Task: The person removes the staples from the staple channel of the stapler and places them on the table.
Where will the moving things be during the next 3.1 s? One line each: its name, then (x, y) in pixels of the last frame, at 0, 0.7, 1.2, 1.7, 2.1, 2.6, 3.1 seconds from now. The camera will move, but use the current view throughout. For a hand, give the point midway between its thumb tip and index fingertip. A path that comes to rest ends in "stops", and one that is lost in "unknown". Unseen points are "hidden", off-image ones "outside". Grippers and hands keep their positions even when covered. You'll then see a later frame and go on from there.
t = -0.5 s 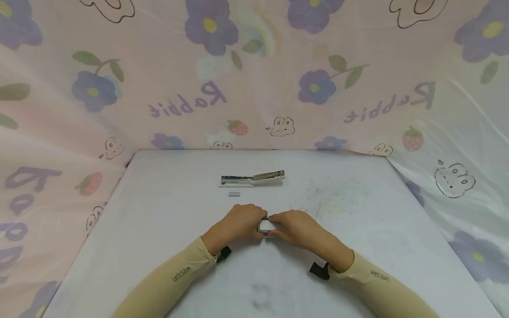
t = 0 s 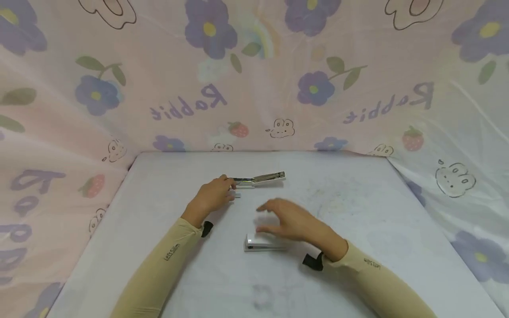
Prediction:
white stapler: (254, 180) (261, 181) (262, 182) (267, 185) (274, 193) (265, 197) (263, 198)
left hand: (238, 198) (244, 178) (243, 181) unknown

